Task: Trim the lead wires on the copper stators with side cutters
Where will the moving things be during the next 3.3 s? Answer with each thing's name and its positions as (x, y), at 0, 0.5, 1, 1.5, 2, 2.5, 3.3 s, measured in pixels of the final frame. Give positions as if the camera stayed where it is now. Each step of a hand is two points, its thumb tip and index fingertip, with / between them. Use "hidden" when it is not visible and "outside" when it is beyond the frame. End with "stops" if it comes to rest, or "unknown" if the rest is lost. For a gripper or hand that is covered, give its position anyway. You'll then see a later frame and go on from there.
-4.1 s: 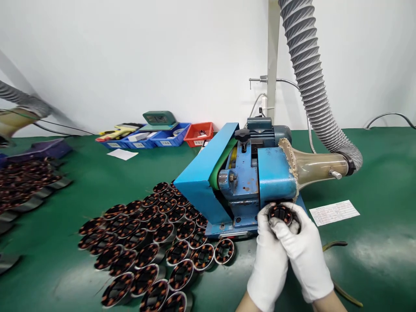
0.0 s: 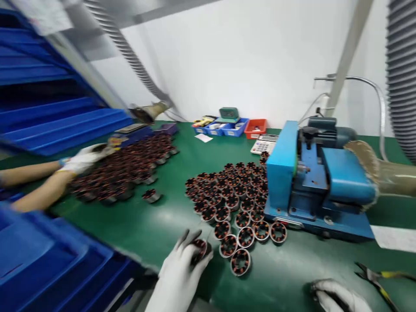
copper-wound stator: (199, 251) (318, 273) (358, 288) (351, 213) (357, 213) (373, 273) (404, 281)
left hand: (209, 252)/(208, 253) (312, 283)/(312, 251) (352, 291)/(336, 253) (342, 218)/(333, 204) (352, 223)/(342, 209) (375, 302)/(350, 247) (351, 266)/(367, 254)

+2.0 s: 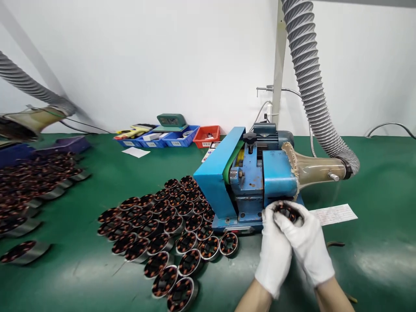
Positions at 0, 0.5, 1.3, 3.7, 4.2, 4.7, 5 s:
copper-wound stator: (285, 213) (287, 270) (283, 272) (281, 311) outside outside (281, 305)
yellow-handled side cutters: (334, 258) (334, 258) hidden (335, 290) (333, 297) (333, 281) (328, 272)
left hand: (287, 222)/(280, 211) (303, 292)/(284, 246) (270, 270)/(287, 252) (292, 287)/(294, 279) (284, 310)/(289, 299) (282, 292)/(283, 294) (275, 260)/(278, 255)
right hand: (276, 223)/(279, 212) (299, 270)/(301, 262) outside/(280, 257) outside/(321, 307) outside (327, 296)/(323, 300) (313, 284)/(299, 282)

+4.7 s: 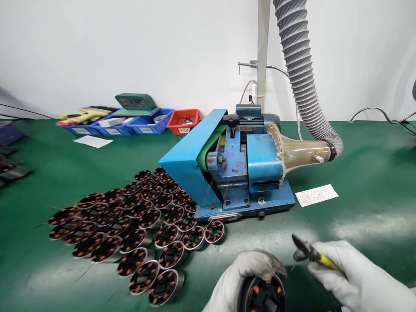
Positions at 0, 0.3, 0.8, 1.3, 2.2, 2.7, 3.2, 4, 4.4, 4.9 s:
copper-wound stator: (263, 296) (265, 286) (257, 262) (263, 275) (263, 295) (260, 295) (257, 295) (269, 213) (265, 195) (268, 217)
yellow-handled side cutters: (315, 256) (309, 251) (299, 268) (301, 247) (313, 224) (294, 264) (304, 236) (302, 225) stops
left hand: (266, 274)/(267, 274) (259, 244)/(262, 239) (251, 250)/(260, 240) (260, 260)/(272, 253) outside/(261, 264) unknown
right hand: (308, 269)/(305, 273) (296, 262)/(283, 260) (291, 276)/(287, 283) (281, 247)/(281, 253) (292, 222)/(290, 233) (290, 274)/(280, 283) (295, 243)/(297, 254) (258, 225)/(267, 201) (258, 199)/(265, 189) (257, 222)/(268, 203)

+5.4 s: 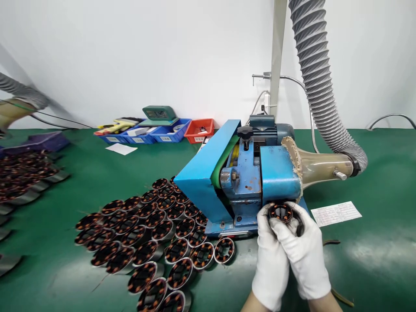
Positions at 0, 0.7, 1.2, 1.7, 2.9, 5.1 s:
copper-wound stator: (281, 214) (296, 283) (293, 294) (284, 218) outside hidden
left hand: (286, 220)/(272, 206) (297, 283)/(282, 250) (305, 297)/(284, 257) (278, 216)/(276, 210) unknown

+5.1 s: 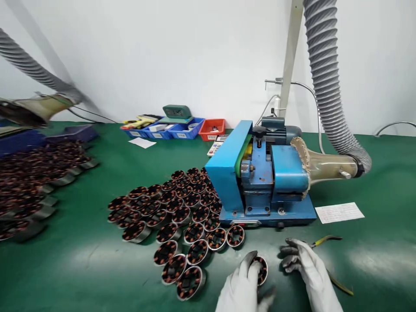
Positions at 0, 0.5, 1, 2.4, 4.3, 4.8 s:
copper-wound stator: hidden (280, 273) (295, 276) (313, 261) hidden (301, 266)
right hand: (302, 246)/(289, 243) (282, 265)/(283, 263) (326, 227)/(320, 230) (311, 258)/(312, 250) (344, 225)/(336, 225) (311, 263)/(318, 239)

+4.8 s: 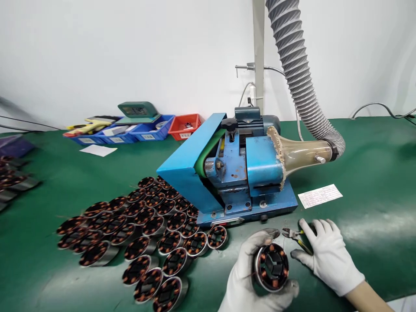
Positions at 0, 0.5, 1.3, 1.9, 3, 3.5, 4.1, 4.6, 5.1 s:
copper-wound stator: (271, 268) (267, 298) (265, 293) (263, 267) hidden hidden (270, 251) (265, 204) (268, 200)
yellow-handled side cutters: (299, 237) (317, 273) (320, 259) (305, 274) (298, 264) (300, 267) (309, 241) stops
left hand: (290, 281)/(269, 239) (265, 266)/(278, 260) (259, 245)/(264, 246) (257, 276)/(280, 248) unknown
right hand: (295, 251)/(301, 226) (318, 289)/(316, 288) (302, 269)/(290, 268) (279, 311)/(277, 250) (293, 275)/(283, 274) (289, 276)/(301, 284) (274, 272)/(275, 228) (259, 211)/(267, 195) (262, 204)/(267, 194)

